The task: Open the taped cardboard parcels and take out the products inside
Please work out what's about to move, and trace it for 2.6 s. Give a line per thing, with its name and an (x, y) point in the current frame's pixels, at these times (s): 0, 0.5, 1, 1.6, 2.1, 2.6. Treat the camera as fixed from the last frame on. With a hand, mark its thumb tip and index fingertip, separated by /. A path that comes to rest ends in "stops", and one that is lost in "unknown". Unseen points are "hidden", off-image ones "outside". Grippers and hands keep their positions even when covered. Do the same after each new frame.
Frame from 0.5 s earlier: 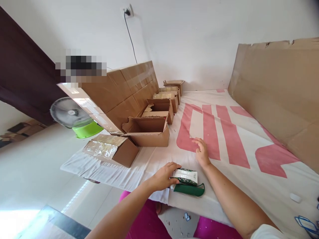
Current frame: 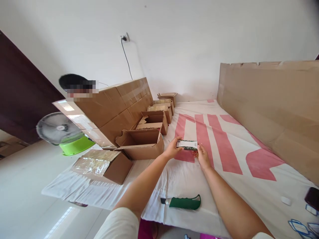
white and green product tube: (187, 145) (194, 139) (160, 166) (142, 160) stops
scrap of clear tape: (187, 149) (187, 149) (187, 150) (186, 150) (183, 165) (165, 166)
left hand: (183, 149)/(182, 138) (190, 144)/(188, 132) (150, 172)/(157, 159) (144, 166)/(143, 160) (185, 173)/(182, 163) (168, 162)/(165, 162)
right hand: (199, 145)/(195, 142) (204, 143)/(202, 138) (189, 151)/(187, 153) (190, 150)/(185, 153) (194, 150)/(179, 148) (181, 159)/(176, 155)

